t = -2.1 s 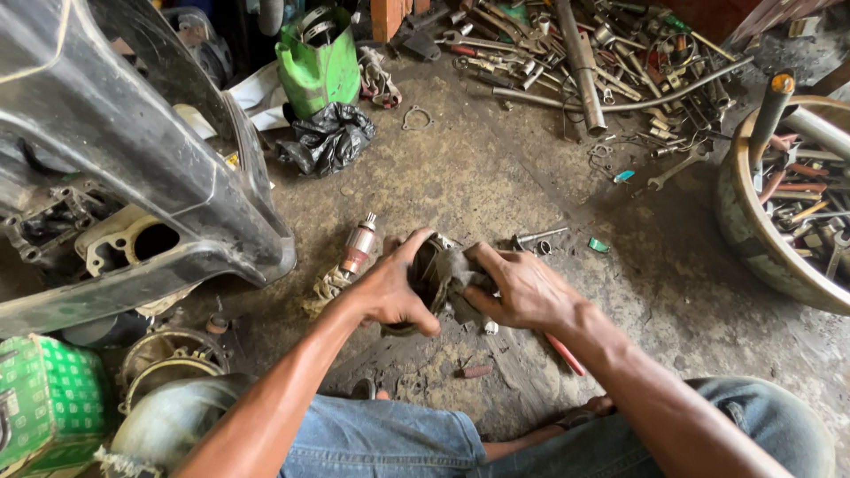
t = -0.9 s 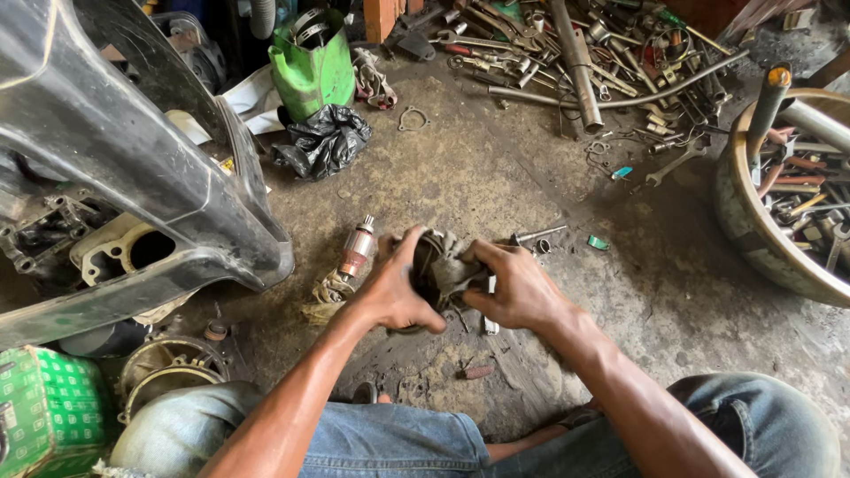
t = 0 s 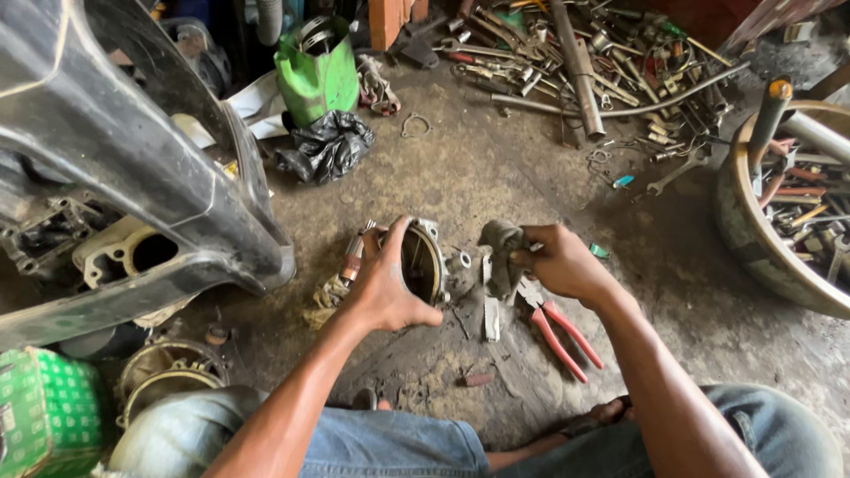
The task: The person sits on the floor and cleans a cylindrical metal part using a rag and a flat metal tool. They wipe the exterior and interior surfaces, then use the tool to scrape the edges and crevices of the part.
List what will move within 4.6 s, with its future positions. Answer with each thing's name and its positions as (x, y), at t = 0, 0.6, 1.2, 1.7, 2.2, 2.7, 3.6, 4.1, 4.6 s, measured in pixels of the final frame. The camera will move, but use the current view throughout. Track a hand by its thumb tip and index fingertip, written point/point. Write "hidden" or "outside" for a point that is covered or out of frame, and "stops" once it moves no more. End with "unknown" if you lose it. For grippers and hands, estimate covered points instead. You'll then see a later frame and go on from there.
round domed metal engine cover: (422, 267) (427, 285) (415, 284) (410, 307) (440, 286) (426, 276) (440, 278) (422, 260) (430, 273)
dark grey rag: (502, 258) (470, 256) (475, 250) (445, 275) (510, 247) (454, 272) (487, 274) (489, 240) (460, 269)
left hand: (428, 321)/(399, 216) (442, 327)/(436, 244) (427, 332)/(415, 246) (433, 343)/(442, 293) (455, 351)/(421, 237) (447, 337)/(404, 224) (438, 330)/(437, 237) (447, 313)/(398, 208) (452, 327)/(409, 224)
right hand: (513, 257)/(507, 246) (470, 286)/(467, 273) (506, 275)/(486, 218) (471, 282)/(477, 281) (506, 248)/(532, 250) (477, 295)/(480, 275) (498, 269)/(495, 253) (522, 281)/(498, 221) (471, 286)/(475, 252)

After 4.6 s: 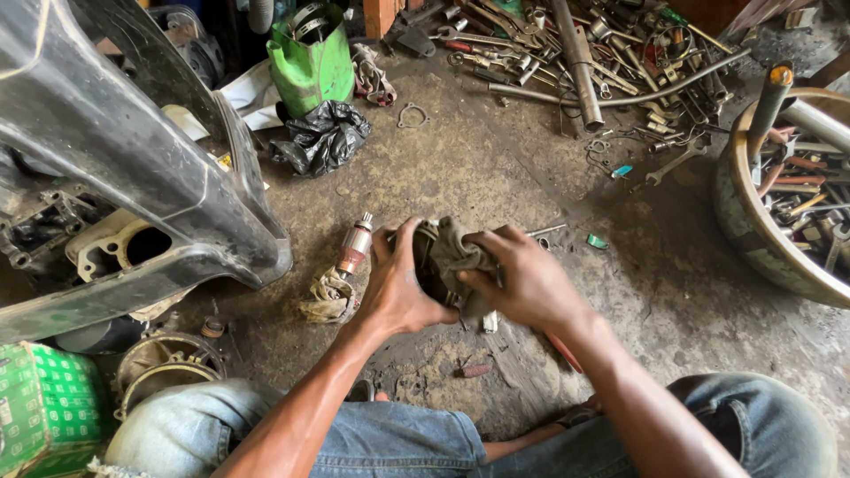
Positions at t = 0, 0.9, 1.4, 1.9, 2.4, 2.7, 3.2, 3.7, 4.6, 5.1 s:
round domed metal engine cover: (430, 266) (427, 280) (433, 286) (447, 287) (448, 297) (454, 315) (460, 298) (464, 298) (450, 308) (432, 289)
dark grey rag: (460, 262) (464, 269) (499, 236) (455, 234) (466, 244) (501, 232) (468, 249) (479, 242) (455, 244) (521, 196)
left hand: (452, 320)/(409, 217) (440, 326)/(420, 223) (419, 297)/(449, 237) (448, 294)/(457, 244) (445, 311)/(470, 260) (432, 342)/(478, 261) (457, 320)/(460, 243) (465, 329)/(468, 250) (429, 322)/(459, 252) (376, 257)/(455, 249)
right hand: (471, 279)/(475, 245) (464, 275)/(473, 269) (533, 235)/(513, 208) (454, 247)/(454, 237) (484, 242)/(479, 254) (522, 227)/(508, 230) (483, 262)/(464, 247) (492, 251)/(474, 232) (465, 272)/(469, 267) (528, 209)/(526, 187)

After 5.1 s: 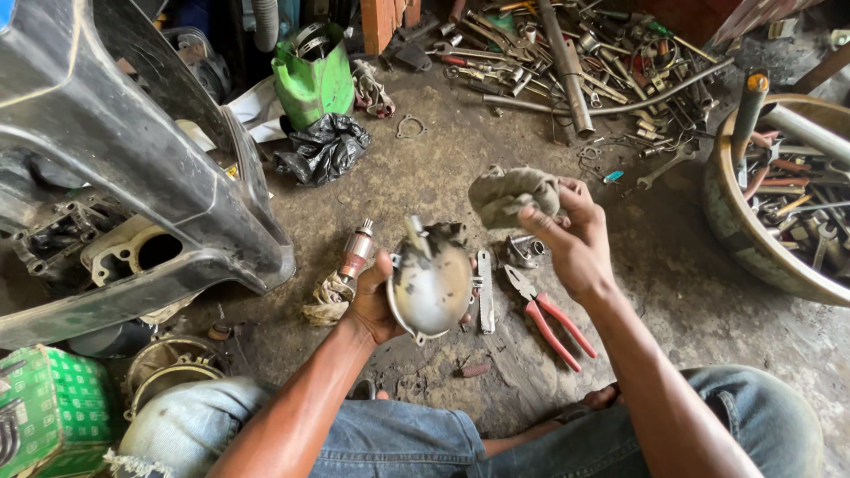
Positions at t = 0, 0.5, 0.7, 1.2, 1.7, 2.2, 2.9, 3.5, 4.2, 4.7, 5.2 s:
round domed metal engine cover: (430, 285) (395, 264) (405, 271) (393, 266) (407, 270) (404, 262) (405, 269) (407, 266) (402, 263) (426, 265) (436, 296)
dark grey rag: (513, 197) (421, 274) (439, 261) (409, 287) (417, 295) (467, 262) (435, 255) (429, 274) (459, 241) (478, 254) (498, 235)
left hand: (376, 255)/(451, 248) (349, 240)/(412, 234) (359, 231)/(421, 234) (346, 234)/(387, 236) (383, 233)/(416, 247) (351, 218)/(409, 224) (370, 234)/(414, 227) (362, 235)/(414, 231) (326, 232)/(406, 221) (377, 230)/(425, 233) (456, 298)/(393, 215)
right hand: (520, 208)/(518, 187) (433, 293)/(427, 274) (444, 283)/(437, 280) (423, 333)/(409, 301) (441, 323)/(420, 295) (485, 275)/(470, 266) (440, 276)/(428, 246) (437, 304)/(417, 298) (475, 255)/(464, 261) (477, 253)/(479, 242) (502, 228)/(500, 223)

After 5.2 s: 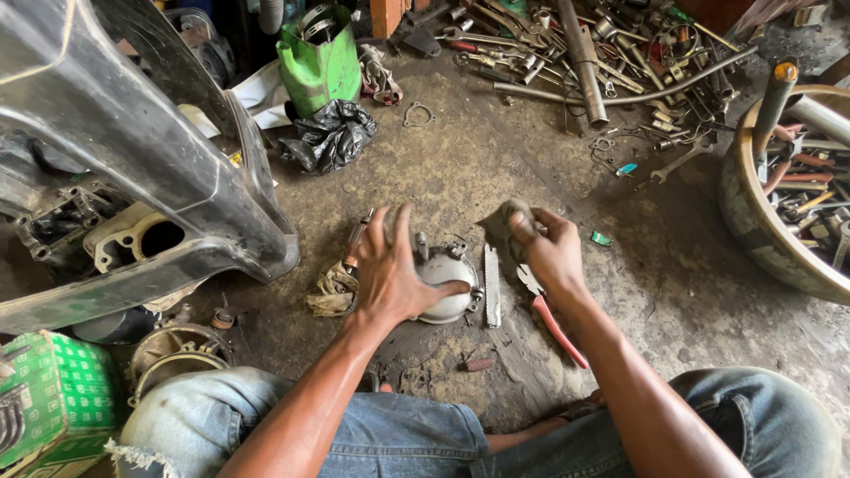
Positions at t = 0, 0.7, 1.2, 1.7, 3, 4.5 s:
dark grey rag: (509, 227) (460, 276) (435, 287) (519, 223) (572, 240) (572, 240)
flat metal scraper blade: (491, 284) (491, 284) (491, 284) (491, 284) (489, 229) (443, 246)
crumpled beige rag: (333, 291) (333, 291) (333, 291) (333, 291) (437, 241) (342, 327)
left hand: (464, 291)/(401, 205) (459, 293)/(467, 221) (447, 286)/(440, 205) (420, 217)/(365, 164) (438, 260)/(440, 261) (404, 301)/(420, 247)
right hand: (513, 219)/(510, 215) (455, 288)/(444, 276) (450, 287)/(448, 294) (543, 232)/(531, 226) (485, 235)/(482, 234) (448, 275)/(449, 269)

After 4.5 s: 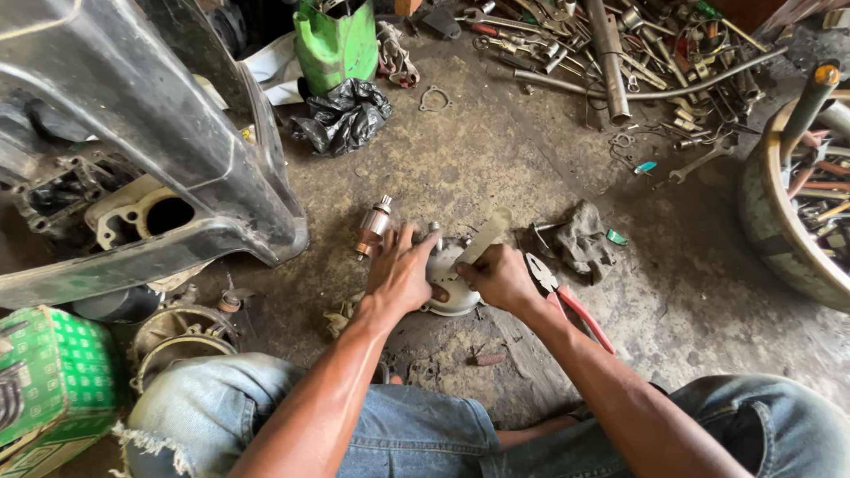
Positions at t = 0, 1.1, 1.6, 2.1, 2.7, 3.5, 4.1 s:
round domed metal engine cover: (449, 284) (451, 277) (457, 280) (458, 280) (482, 276) (481, 274) (483, 267)
flat metal scraper blade: (483, 242) (446, 245) (487, 214) (604, 216) (614, 218) (538, 193) (538, 195)
left hand: (417, 292)/(436, 237) (432, 295)/(434, 232) (453, 307)/(428, 233) (487, 253)/(479, 241) (467, 311)/(472, 264) (495, 310)/(466, 240) (493, 308)/(464, 232)
right hand: (464, 267)/(464, 261) (448, 269)/(452, 267) (473, 235)/(481, 236) (553, 236)/(566, 240) (543, 237)/(548, 241) (509, 234)/(504, 234) (509, 241)/(501, 240)

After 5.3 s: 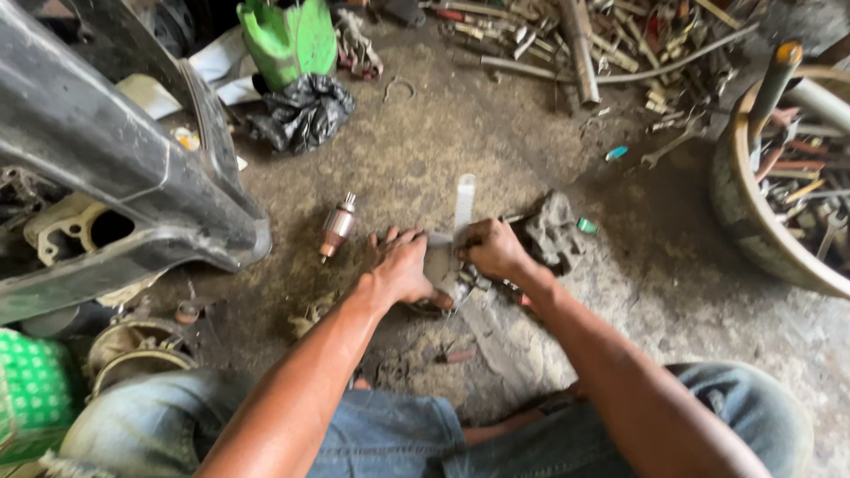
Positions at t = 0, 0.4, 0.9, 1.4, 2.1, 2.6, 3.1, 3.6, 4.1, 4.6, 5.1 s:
flat metal scraper blade: (464, 212) (483, 212) (497, 207) (503, 208) (470, 208) (457, 237) (481, 234) (447, 253) (443, 264) (447, 270) (492, 266)
left hand: (449, 318)/(422, 241) (451, 315)/(421, 238) (451, 312)/(422, 238) (452, 314)/(422, 242) (450, 320)/(423, 245) (452, 319)/(422, 241) (456, 326)/(421, 240) (453, 329)/(431, 257) (457, 329)/(431, 251) (454, 326)/(435, 239) (355, 343)/(351, 305)
right hand: (470, 248)/(458, 243) (484, 246)/(471, 242) (484, 244)/(476, 240) (485, 247)/(473, 248) (466, 244)/(456, 248) (472, 262)/(461, 260) (466, 260)/(468, 255) (455, 273)/(458, 273) (463, 273)/(465, 275) (466, 279)/(463, 275) (486, 293)/(489, 286)

